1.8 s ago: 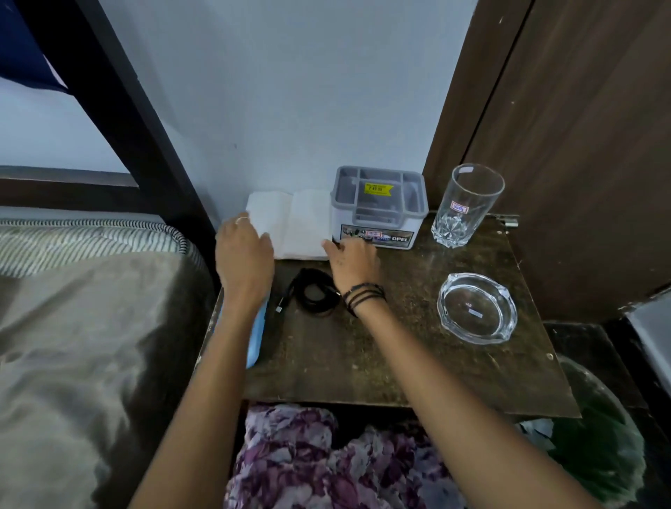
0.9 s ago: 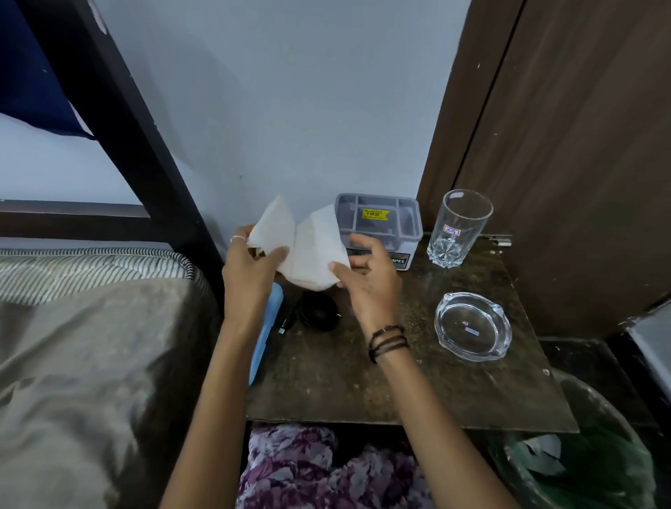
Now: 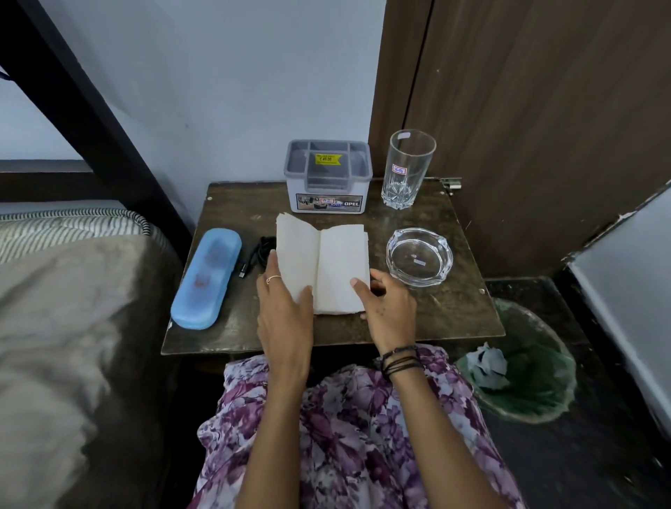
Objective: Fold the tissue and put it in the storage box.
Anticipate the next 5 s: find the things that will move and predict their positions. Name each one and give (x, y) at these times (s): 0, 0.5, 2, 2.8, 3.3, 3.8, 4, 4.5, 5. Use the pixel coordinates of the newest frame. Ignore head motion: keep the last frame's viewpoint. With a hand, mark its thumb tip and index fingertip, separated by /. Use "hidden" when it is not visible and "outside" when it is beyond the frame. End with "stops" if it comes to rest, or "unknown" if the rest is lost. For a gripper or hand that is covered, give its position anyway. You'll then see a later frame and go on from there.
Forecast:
folded white tissue: hidden hidden hidden (359, 231) (334, 105) (335, 124) (333, 127) (336, 136) (335, 143)
left hand: (307, 282)/(268, 245) (309, 279)/(282, 250) (329, 287)/(311, 281) (330, 265)/(340, 254) (319, 155)/(315, 144) (307, 166)/(301, 150) (303, 167)/(303, 158) (308, 158)/(308, 163) (309, 162)/(307, 161)
right hand: (350, 276)/(360, 268) (351, 278)/(361, 271) (351, 295)/(370, 256) (369, 265)/(369, 246) (350, 151)/(360, 158) (343, 157)/(351, 135) (347, 160)/(350, 132) (350, 159)/(353, 140) (348, 159)/(356, 133)

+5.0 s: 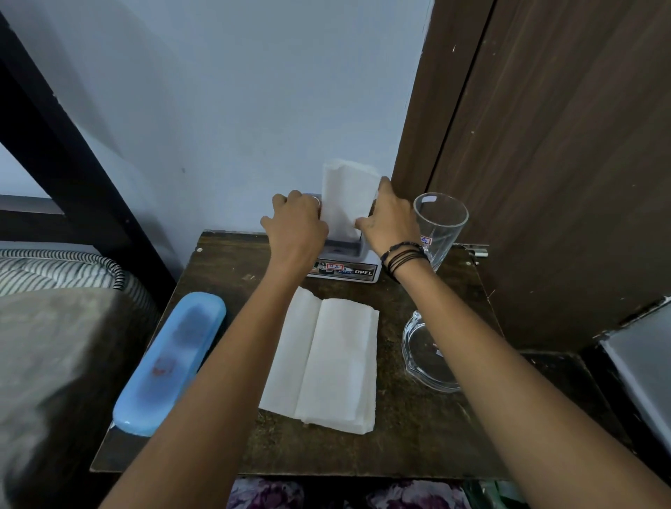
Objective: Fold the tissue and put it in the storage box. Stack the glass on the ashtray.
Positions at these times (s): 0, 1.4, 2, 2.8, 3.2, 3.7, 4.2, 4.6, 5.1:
stack of white tissues: (320, 359) (344, 357) (357, 297) (349, 187) (354, 197) (342, 201) (346, 210) (346, 215) (345, 218)
folded white tissue: (348, 199) (352, 168) stops
left hand: (316, 219)/(314, 216) (338, 361)/(320, 312) (336, 311)/(339, 287) (324, 234)/(317, 222) (310, 233)/(316, 222) (319, 243)/(308, 232) (326, 224)/(317, 222) (322, 222)/(313, 221) (343, 256)/(327, 238)
right hand: (362, 219)/(373, 189) (363, 326)/(373, 317) (356, 322)/(370, 299) (369, 236)/(370, 222) (356, 238)/(371, 210) (366, 239)/(367, 200) (346, 222)/(359, 198) (351, 238)/(363, 197) (352, 248)/(370, 216)

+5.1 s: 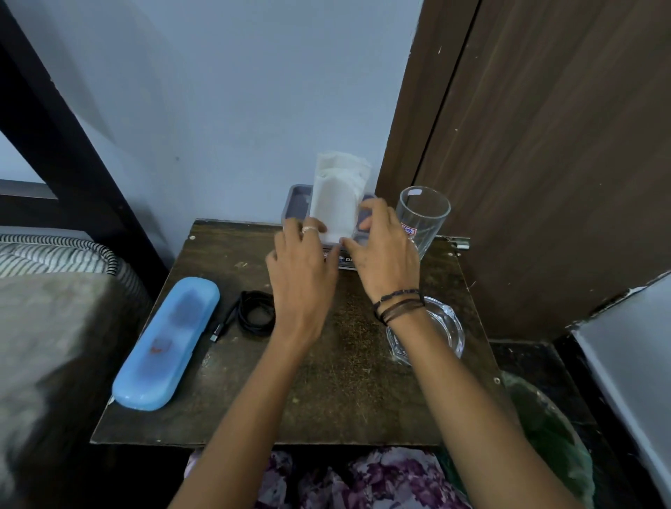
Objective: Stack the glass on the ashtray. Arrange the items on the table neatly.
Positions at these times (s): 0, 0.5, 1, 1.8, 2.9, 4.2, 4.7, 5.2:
clear drinking glass: (420, 219) (422, 224) (441, 228) (457, 301) (440, 293) (430, 221) stops
round glass ashtray: (436, 330) (436, 330) (436, 330) (436, 330) (426, 330) (421, 254) stops
left hand: (334, 245)/(319, 227) (413, 249)/(392, 222) (431, 250)/(409, 221) (452, 334)/(426, 267) (422, 353)/(396, 296) (397, 288)/(397, 264) (346, 259)/(294, 228) (350, 271)/(301, 236)
right hand: (343, 237)/(360, 207) (400, 253)/(440, 226) (413, 251)/(438, 216) (421, 333)/(444, 280) (424, 356)/(462, 300) (416, 276)/(455, 250) (349, 258)/(385, 238) (363, 263)/(384, 249)

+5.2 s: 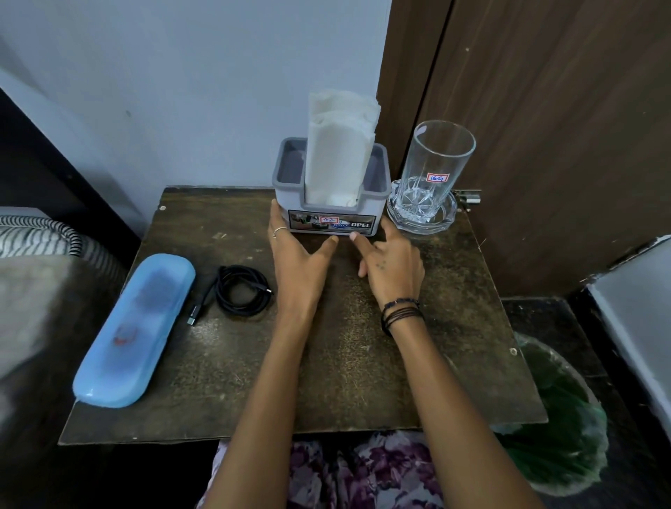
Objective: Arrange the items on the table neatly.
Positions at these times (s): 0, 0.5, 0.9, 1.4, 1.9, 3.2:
coiled black cable: (241, 291) (241, 291) (247, 283) (249, 217) (253, 200) (253, 200)
blue plastic case: (135, 329) (135, 329) (135, 329) (135, 329) (135, 329) (177, 217)
left hand: (340, 236)/(283, 200) (294, 247)/(286, 211) (220, 292)/(223, 286) (249, 245)/(251, 217) (216, 249)/(225, 223) (194, 240)/(156, 204)
right hand: (356, 226)/(380, 209) (329, 255)/(377, 219) (253, 303)/(264, 278) (263, 232)/(267, 205) (225, 263)/(238, 225) (183, 262)/(202, 215)

